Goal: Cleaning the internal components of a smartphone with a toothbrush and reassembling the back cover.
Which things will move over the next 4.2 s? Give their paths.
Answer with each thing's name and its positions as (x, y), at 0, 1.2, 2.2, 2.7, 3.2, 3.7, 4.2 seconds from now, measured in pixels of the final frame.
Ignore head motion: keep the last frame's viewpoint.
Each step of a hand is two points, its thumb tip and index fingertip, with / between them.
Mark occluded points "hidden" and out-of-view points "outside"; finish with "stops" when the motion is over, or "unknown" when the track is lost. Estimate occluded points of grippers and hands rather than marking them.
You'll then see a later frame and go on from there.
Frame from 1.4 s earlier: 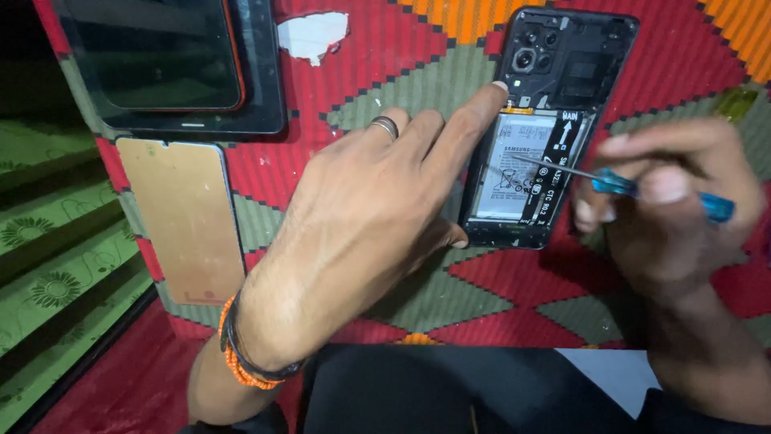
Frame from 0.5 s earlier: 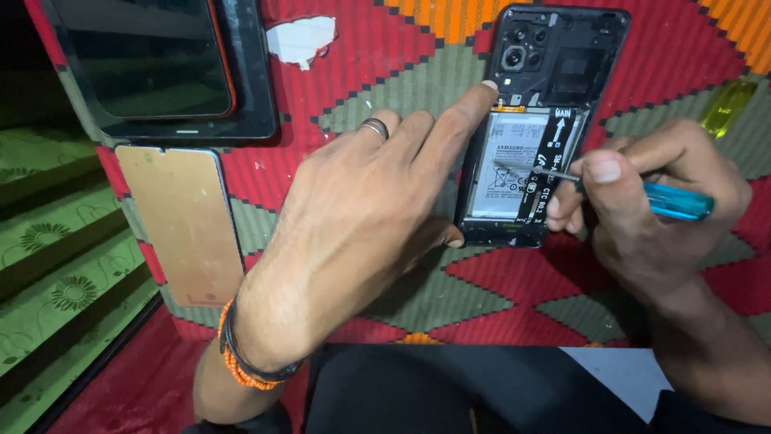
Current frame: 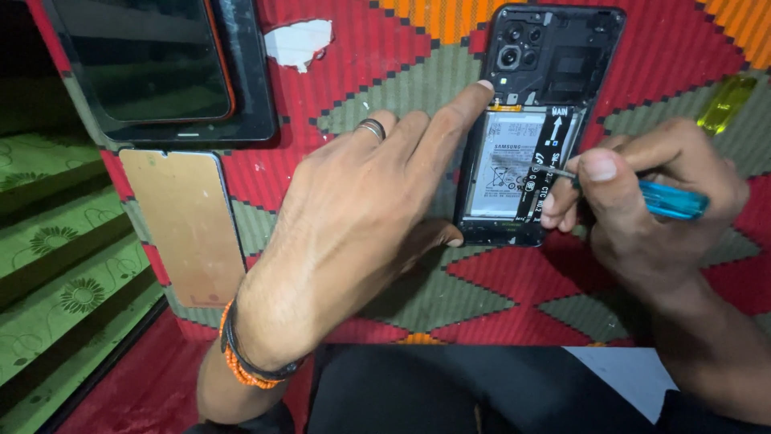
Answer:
blue-handled screwdriver: (605, 183) (603, 184) (597, 196) (596, 201) (600, 192) (602, 197) (600, 207)
left hand: (441, 228)/(477, 90) (444, 234)/(475, 89) (443, 235)/(477, 88) (444, 235)/(478, 87) (445, 234)/(479, 85) (451, 239)/(481, 86) (455, 239)/(483, 85)
right hand: (588, 157)/(605, 171) (582, 158)/(598, 175) (575, 168)/(588, 190) (577, 165)/(583, 191) (582, 162)/(589, 185) (581, 170)/(587, 195) (572, 178)/(587, 216)

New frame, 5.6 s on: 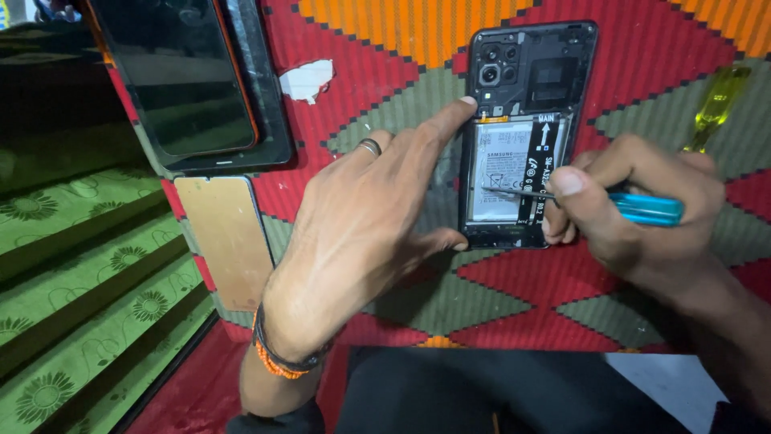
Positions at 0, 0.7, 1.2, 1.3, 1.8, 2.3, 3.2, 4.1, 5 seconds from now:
blue-handled screwdriver: (585, 201) (594, 193) (594, 163) (596, 176) (600, 166) (599, 163) (593, 172) (595, 176) (598, 196)
right hand: (558, 174)/(582, 207) (567, 168)/(578, 195) (568, 146)/(577, 153) (569, 148)/(581, 168) (575, 140)/(585, 154) (576, 135)/(587, 161) (565, 145)/(574, 157) (564, 150)/(570, 161) (566, 164)/(573, 186)

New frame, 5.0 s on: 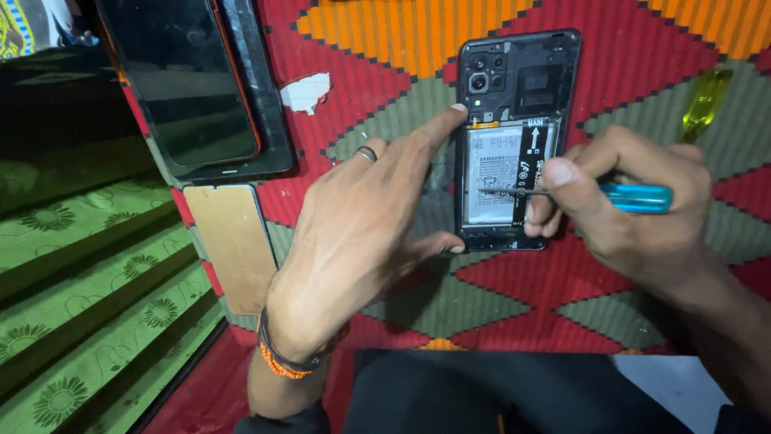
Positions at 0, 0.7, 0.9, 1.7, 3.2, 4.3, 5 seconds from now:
blue-handled screwdriver: (578, 195) outside outside outside stops
purple and white toothbrush: hidden outside outside (615, 186) (593, 216) (588, 191) (584, 167)
opened smartphone with exposed battery: (514, 141) (504, 160) (490, 163) (499, 169) (493, 167) (498, 164) (499, 166)
left hand: (454, 248)/(453, 112) (468, 227)/(450, 122) (460, 235)/(447, 122) (445, 246)/(434, 122) (444, 247)/(430, 122) (451, 246)/(435, 122) (450, 176)/(423, 189)
right hand: (551, 166)/(561, 187) outside outside (637, 206)/(611, 185) (660, 189)/(606, 171) (643, 207)/(600, 172) (598, 180)/(596, 150)

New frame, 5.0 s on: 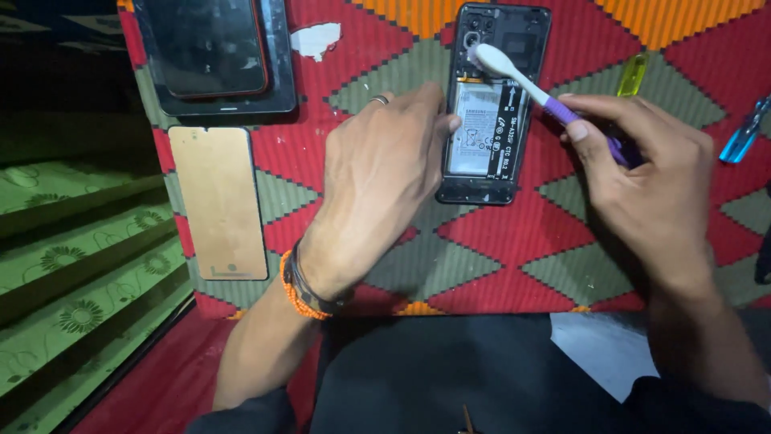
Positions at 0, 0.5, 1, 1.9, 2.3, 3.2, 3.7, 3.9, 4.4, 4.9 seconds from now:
purple and white toothbrush: (559, 111) (545, 119) (567, 116) (534, 129) (533, 132) (533, 131) (535, 131) (535, 131) (534, 132) (537, 124)
opened smartphone with exposed battery: (494, 105) (498, 104) (525, 99) (503, 104) (508, 105) (501, 127) (504, 126) stops
left hand: (451, 114)/(424, 129) (448, 117)/(425, 125) (453, 129)/(433, 129) (488, 168)/(437, 127) (479, 135)/(434, 123) (472, 176)/(439, 129) (480, 195)/(442, 134) (486, 148)/(445, 131) (481, 178)/(442, 132) (462, 174)/(440, 131)
right hand: (568, 126)/(566, 102) (555, 134)/(556, 109) (564, 140)/(561, 111) (553, 142)/(551, 120) stops

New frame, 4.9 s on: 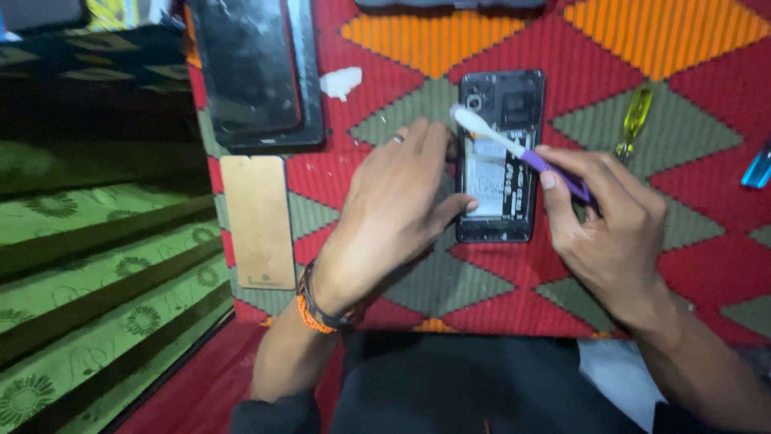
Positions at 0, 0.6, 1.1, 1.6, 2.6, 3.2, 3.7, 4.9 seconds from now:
purple and white toothbrush: (532, 159) (536, 164) (541, 162) (542, 165) (538, 172) (729, 160) (708, 157) (722, 146)
left hand: (467, 203)/(445, 166) (462, 156)/(427, 182) (467, 193)/(443, 201) (476, 202)/(444, 200) (435, 118)/(420, 80) (475, 244)/(479, 157) (488, 242)/(467, 159) (509, 249)/(495, 143)
right hand: (547, 178)/(544, 157) (551, 184)/(547, 159) (556, 178)/(549, 157) (558, 183)/(550, 160) (573, 182)/(570, 163) (735, 182)/(747, 154) (758, 202)/(758, 179) (717, 177)/(733, 159)

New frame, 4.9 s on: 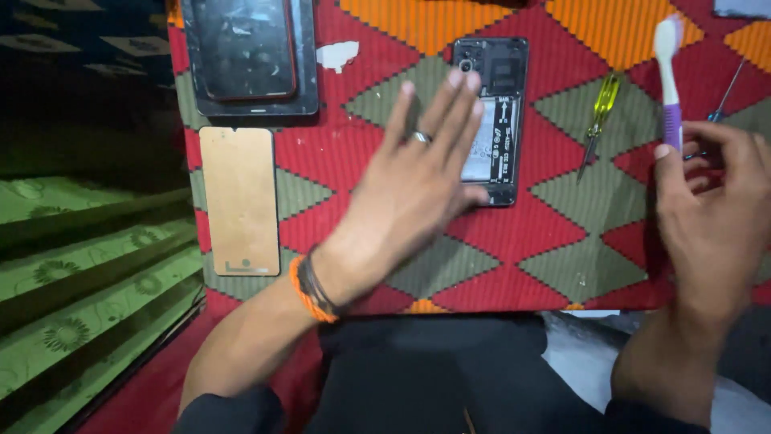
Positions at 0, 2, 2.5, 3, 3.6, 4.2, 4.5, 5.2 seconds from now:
purple and white toothbrush: (672, 121) (649, 119) stops
dark Samsung phone back cover: (743, 7) hidden hidden (715, 115) (486, 176) (502, 127) (500, 117) (494, 126)
left hand: (498, 217)/(485, 113) (427, 145)/(405, 121) (415, 172)/(417, 156) (581, 281)/(565, 157) (464, 202)/(464, 151) (441, 124)/(493, 80) (442, 86)/(486, 62) (449, 96)/(482, 58)
right hand: (666, 150)/(680, 132) (563, 111)/(558, 100) unknown

